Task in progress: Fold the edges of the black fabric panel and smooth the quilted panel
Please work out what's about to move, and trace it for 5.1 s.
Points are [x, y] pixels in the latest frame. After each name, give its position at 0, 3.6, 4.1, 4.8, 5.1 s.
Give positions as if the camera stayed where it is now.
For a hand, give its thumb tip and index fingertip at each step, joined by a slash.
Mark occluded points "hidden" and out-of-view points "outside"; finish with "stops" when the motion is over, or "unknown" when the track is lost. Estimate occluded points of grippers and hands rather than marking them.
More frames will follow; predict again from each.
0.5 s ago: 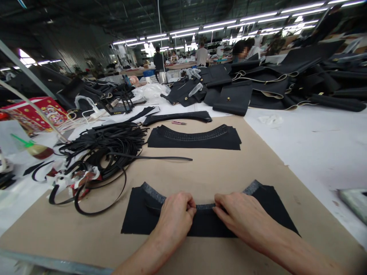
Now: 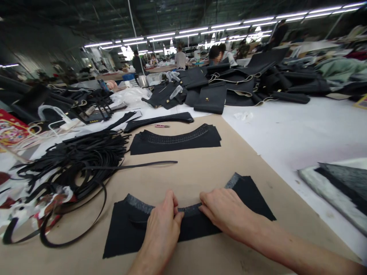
curved black fabric panel: [192, 225] [199, 224] [186, 224] [185, 222] [184, 221]
thin black reinforcing strip: [191, 213] [197, 214] [184, 218] [183, 213] [183, 213]
left hand: [178, 213]/[179, 208] [191, 226]/[196, 220] [145, 213]/[150, 212] [141, 209]/[144, 210] [140, 210]/[143, 210]
right hand: [204, 205]/[209, 210] [217, 193]/[215, 191] [187, 226]/[170, 220] [187, 223]/[170, 218] [188, 227]/[171, 221]

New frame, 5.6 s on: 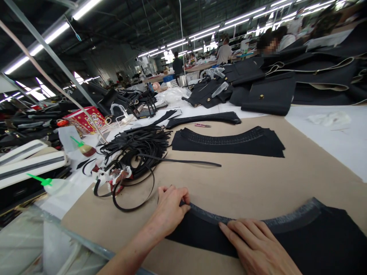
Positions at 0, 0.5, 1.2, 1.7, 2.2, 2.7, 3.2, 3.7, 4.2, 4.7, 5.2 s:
curved black fabric panel: [238, 239] [232, 240] [223, 237] [220, 235] [219, 235] [212, 236] [209, 233] [206, 231] [202, 231] [199, 228] [198, 229]
thin black reinforcing strip: [235, 228] [229, 227] [221, 225] [218, 225] [218, 226] hidden hidden hidden hidden hidden hidden
left hand: [187, 207]/[188, 206] [182, 202]/[180, 200] [175, 196]/[176, 192] [175, 195]/[173, 188] [169, 203]/[175, 200] [169, 196]/[174, 195] [169, 191]/[174, 195] [166, 196]/[173, 195] [160, 203]/[169, 197] [156, 204]/[168, 195] [158, 206]/[168, 195]
right hand: [244, 245]/[219, 229] [216, 238]/[198, 216] [220, 236]/[199, 217] [216, 232]/[197, 215] unknown

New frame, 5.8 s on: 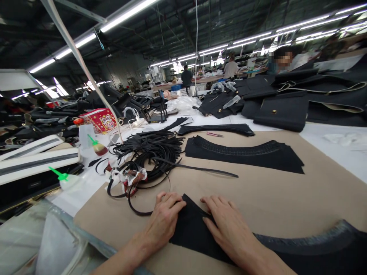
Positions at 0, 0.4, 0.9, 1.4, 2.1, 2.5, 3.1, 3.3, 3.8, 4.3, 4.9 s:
curved black fabric panel: [241, 252] [254, 255] [257, 255] [260, 258] [269, 263] [267, 265] [274, 270] [272, 269] outside outside outside
left hand: [177, 208]/[189, 205] [201, 214]/[210, 215] [203, 214]/[216, 222] [204, 225]/[221, 226] [222, 234]/[234, 235] [221, 239]/[237, 237] [245, 255]/[257, 248] [239, 260]/[257, 249] [255, 260]/[265, 254] [259, 258]/[272, 268] [266, 273]/[282, 262]
right hand: [209, 217]/[201, 205] [218, 223]/[214, 216] [225, 227]/[218, 225] [234, 234]/[229, 235] [244, 239]/[239, 241] [261, 245]/[259, 253] [266, 247]/[268, 257] [271, 255]/[273, 257] [284, 268]/[279, 260] [285, 269]/[285, 273] [296, 272]/outside

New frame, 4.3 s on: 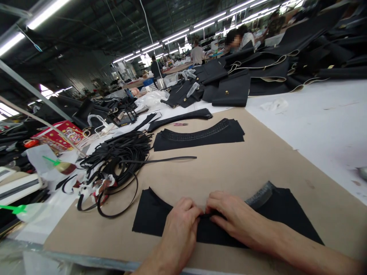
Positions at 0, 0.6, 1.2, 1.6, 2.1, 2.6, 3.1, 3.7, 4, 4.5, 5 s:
curved black fabric panel: [206, 230] [209, 230] [212, 231] [218, 235] [218, 232] [222, 233] [222, 237] [226, 235] [220, 237] [219, 238] [223, 238]
left hand: [197, 217]/[206, 220] [197, 225]/[210, 213] [192, 238]/[206, 218] [211, 224]/[217, 214] [215, 224]/[229, 224] [220, 244]/[234, 227] [234, 226]/[245, 223] [242, 246]/[252, 226] [242, 230]/[249, 223] [249, 226]/[264, 224] [258, 243]/[266, 225]
right hand: [214, 217]/[211, 220] [218, 216]/[217, 224] [223, 218]/[226, 226] [231, 221]/[228, 219] [243, 219]/[239, 221] [248, 220]/[250, 228] [256, 223]/[253, 224] [262, 221]/[267, 227] [268, 223]/[269, 226] [274, 221]/[271, 222] [282, 220]/[279, 224]

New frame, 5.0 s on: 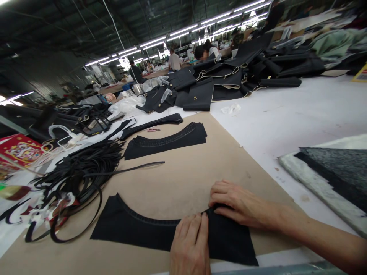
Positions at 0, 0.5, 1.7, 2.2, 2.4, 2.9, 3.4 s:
left hand: [199, 233]/[206, 216] [208, 215]/[218, 209] [214, 217]/[222, 201] [214, 219]/[223, 201] [214, 219]/[224, 201] [214, 221]/[228, 201] [217, 218]/[230, 198]
right hand: [217, 209]/[214, 212] [222, 204]/[218, 205] [230, 202]/[227, 205] [235, 200]/[231, 203] [237, 198]/[232, 204] [239, 193]/[232, 198] [243, 199]/[233, 193]

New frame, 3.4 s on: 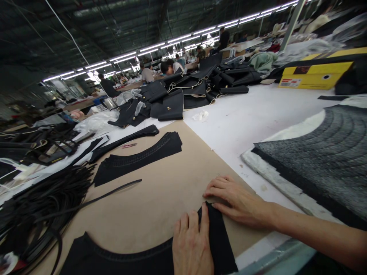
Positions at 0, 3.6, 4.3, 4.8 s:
curved black fabric panel: [148, 264] [138, 189] [167, 149] [167, 149]
left hand: [195, 230]/[204, 205] [66, 202]/[63, 207] [133, 183]/[136, 181] unknown

